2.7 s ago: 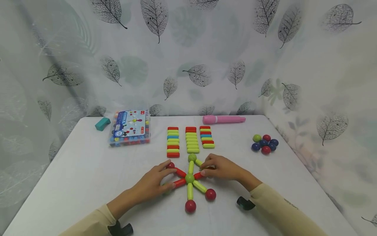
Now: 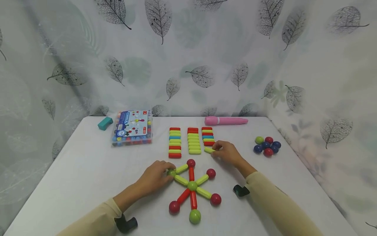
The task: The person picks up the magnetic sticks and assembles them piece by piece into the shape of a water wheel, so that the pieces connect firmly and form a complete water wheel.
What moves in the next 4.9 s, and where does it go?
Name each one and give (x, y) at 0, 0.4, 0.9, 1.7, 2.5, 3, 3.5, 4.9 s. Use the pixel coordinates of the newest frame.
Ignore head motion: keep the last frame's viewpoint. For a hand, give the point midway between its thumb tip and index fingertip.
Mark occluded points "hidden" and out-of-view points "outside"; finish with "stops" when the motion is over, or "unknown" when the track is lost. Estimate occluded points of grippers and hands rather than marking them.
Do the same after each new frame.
yellow-green magnetic stick: (181, 169) (181, 169) (181, 169) (181, 169) (174, 178) (175, 182) stops
yellow-green magnetic stick: (210, 151) (201, 163) (202, 168) (201, 169) (190, 167) stops
red magnetic stick: (209, 144) (209, 144) (209, 144) (209, 144) (209, 144) (209, 144) (210, 144) (209, 166)
left hand: (176, 175) (176, 175) (176, 178) (176, 183) (173, 199) (175, 203) (178, 188) unknown
right hand: (214, 152) (206, 164) (205, 169) (215, 177) (214, 175) (216, 176) (216, 142) (213, 167)

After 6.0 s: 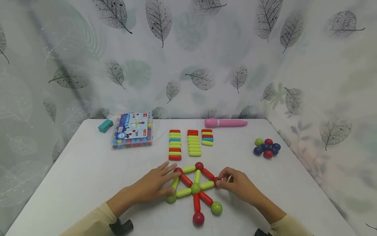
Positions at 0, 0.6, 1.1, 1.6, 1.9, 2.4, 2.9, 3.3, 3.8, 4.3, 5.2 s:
yellow-green magnetic stick: (175, 184) (175, 195) (184, 209) (184, 209) (184, 209) (184, 209) (184, 209) (184, 209) (190, 213) (210, 211) (210, 211)
yellow-green magnetic stick: (188, 169) (182, 174) (175, 187) (175, 188) (175, 188) (175, 188) (175, 188) (175, 188) (176, 195) (186, 213) (186, 212)
red magnetic stick: (209, 174) (201, 171) (187, 171) (187, 171) (187, 171) (187, 171) (187, 171) (187, 171) (183, 173) (174, 190) (174, 192)
yellow-green magnetic stick: (207, 143) (207, 143) (207, 143) (207, 143) (207, 143) (207, 159) (205, 172) (206, 172) (202, 170) (184, 173) (184, 172)
left hand: (181, 183) (177, 189) (177, 206) (182, 190) (181, 194) (181, 194) unknown
right hand: (218, 182) (218, 194) (215, 173) (217, 144) (212, 145) (211, 160) (210, 174) (215, 178) (218, 189) (208, 168) (200, 157)

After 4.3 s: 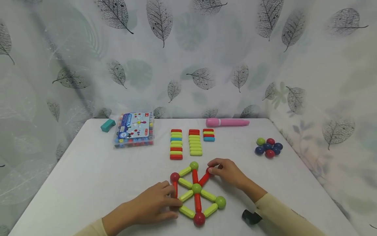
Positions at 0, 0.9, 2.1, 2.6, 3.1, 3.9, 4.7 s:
yellow-green magnetic stick: (210, 210) (210, 210) (210, 210) (210, 210) (210, 210) (216, 186) (216, 186)
yellow-green magnetic stick: (187, 212) (186, 211) (186, 211) (186, 211) (186, 213) (210, 208) (210, 208)
red magnetic stick: (175, 189) (174, 191) (174, 191) (174, 191) (174, 190) (187, 210) (187, 210)
yellow-green magnetic stick: (185, 172) (184, 171) (184, 171) (184, 171) (183, 172) (174, 189) (174, 189)
yellow-green magnetic stick: (196, 153) (197, 155) (202, 170) (203, 171) (203, 171) (184, 171) (184, 171)
left hand: (183, 210) (181, 195) (181, 195) (180, 195) (179, 189) (181, 190) unknown
right hand: (209, 167) (201, 156) (206, 171) (211, 174) (219, 200) (218, 143) (213, 144)

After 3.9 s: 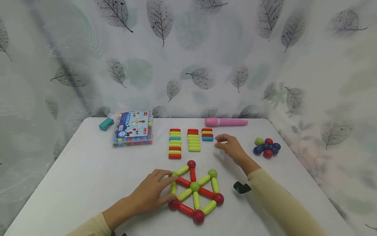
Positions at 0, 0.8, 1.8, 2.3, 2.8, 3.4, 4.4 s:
blue magnetic stick: (207, 139) (207, 141) (202, 167) stops
right hand: (217, 143) (212, 143) (205, 169) (206, 169) (206, 170) (220, 172) (213, 183)

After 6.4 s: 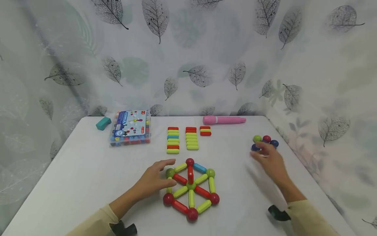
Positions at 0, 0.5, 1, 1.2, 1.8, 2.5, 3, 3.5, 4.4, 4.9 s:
red magnetic ball: (266, 151) (266, 151) (251, 150) (207, 158) (192, 169) stops
yellow-green magnetic stick: (173, 151) (173, 151) (173, 151) (173, 151) (173, 151) (174, 151) (174, 152) (189, 154) stops
left hand: (179, 172) (175, 180) (175, 182) (175, 183) (175, 183) (174, 153) (174, 154) (191, 157) (187, 158) (177, 191)

